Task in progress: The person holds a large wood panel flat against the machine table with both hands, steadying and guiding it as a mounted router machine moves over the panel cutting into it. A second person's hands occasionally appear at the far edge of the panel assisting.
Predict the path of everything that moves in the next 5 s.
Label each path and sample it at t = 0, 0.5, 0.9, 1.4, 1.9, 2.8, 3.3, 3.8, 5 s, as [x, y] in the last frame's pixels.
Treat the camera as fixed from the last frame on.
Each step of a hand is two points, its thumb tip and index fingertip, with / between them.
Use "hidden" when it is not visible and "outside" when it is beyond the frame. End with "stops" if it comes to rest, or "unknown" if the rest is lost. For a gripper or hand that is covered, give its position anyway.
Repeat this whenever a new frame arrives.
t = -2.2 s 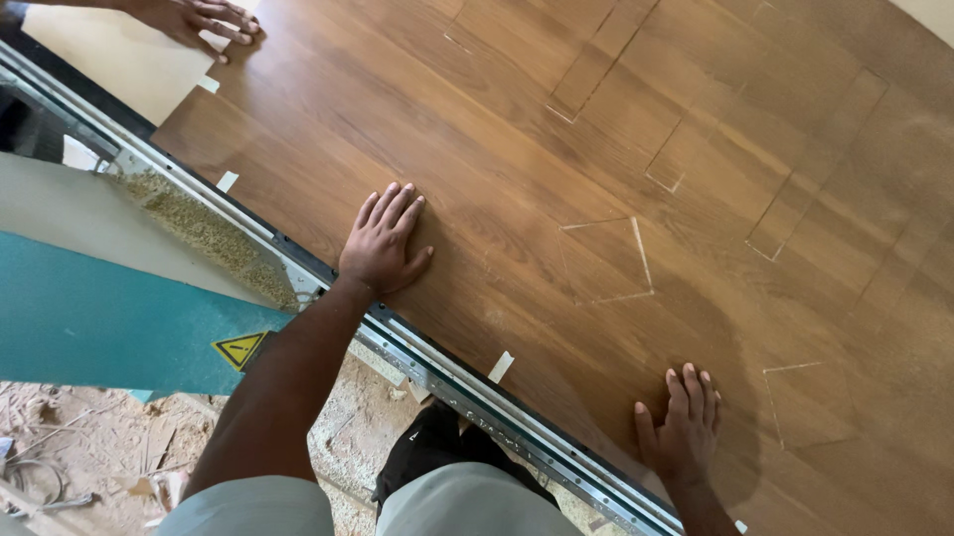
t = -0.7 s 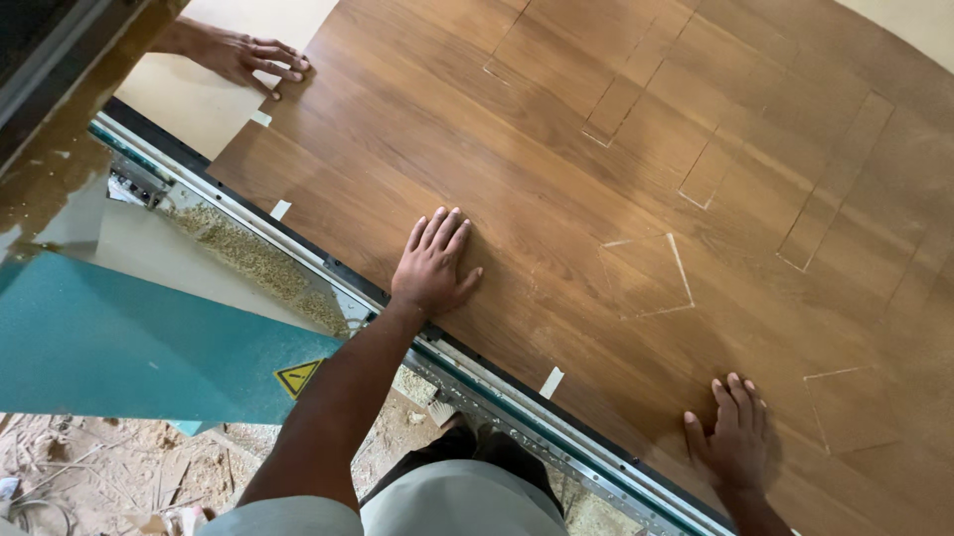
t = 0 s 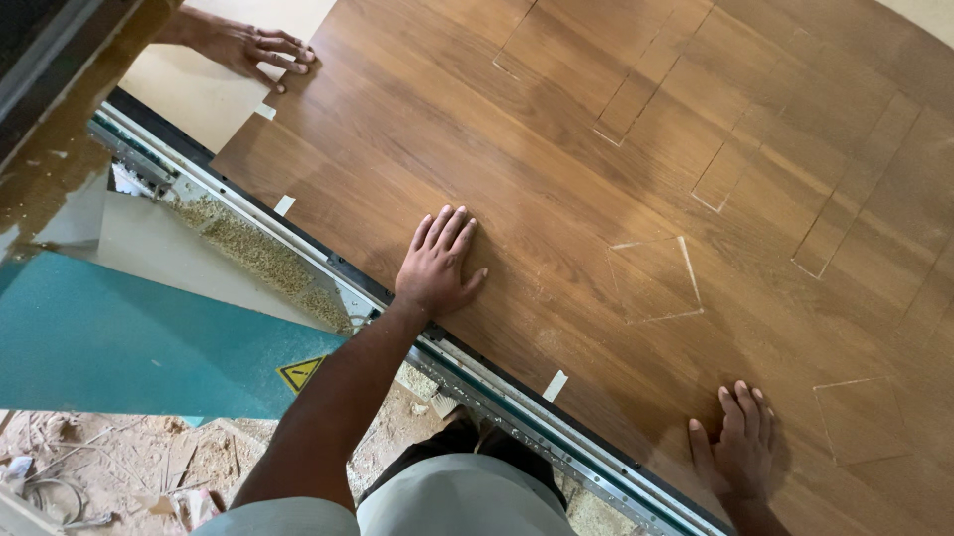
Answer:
right hand: [694, 423]/[726, 390] [695, 424]/[728, 392] [696, 424]/[728, 392] [697, 426]/[728, 393] [699, 426]/[730, 395] [698, 395]/[728, 368] [702, 422]/[732, 392] stops

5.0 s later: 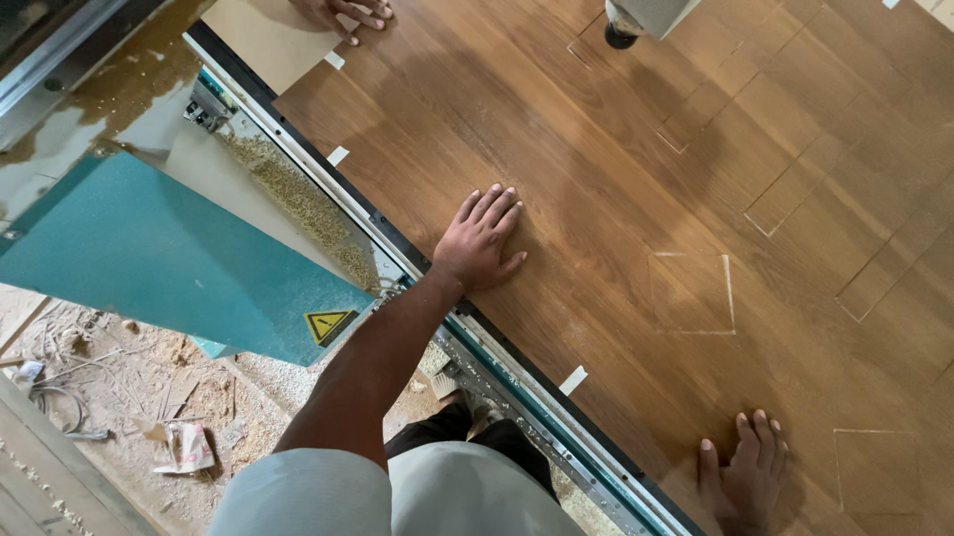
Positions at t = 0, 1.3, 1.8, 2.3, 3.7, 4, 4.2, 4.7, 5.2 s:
left hand: [522, 255]/[516, 201] [523, 254]/[515, 200] [519, 244]/[512, 192] [522, 237]/[514, 183] [559, 275]/[529, 234] [605, 366]/[566, 293] [602, 370]/[562, 292] [593, 373]/[556, 288] [584, 373]/[561, 287]
right hand: [705, 444]/[745, 416] [703, 400]/[743, 382] unknown

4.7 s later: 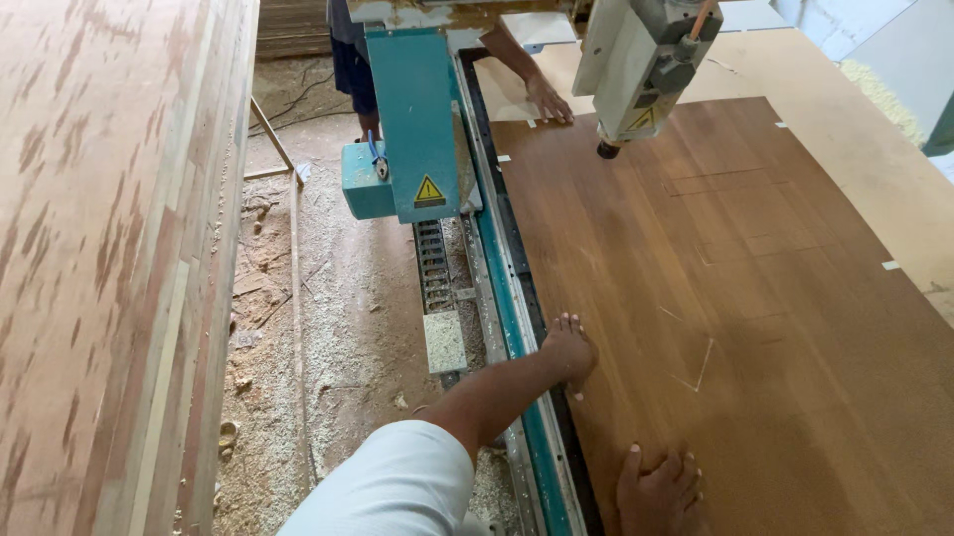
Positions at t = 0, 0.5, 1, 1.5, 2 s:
left hand: [576, 403]/[583, 327] [569, 401]/[586, 333] [567, 406]/[586, 350] [567, 403]/[591, 341] [566, 405]/[591, 339]

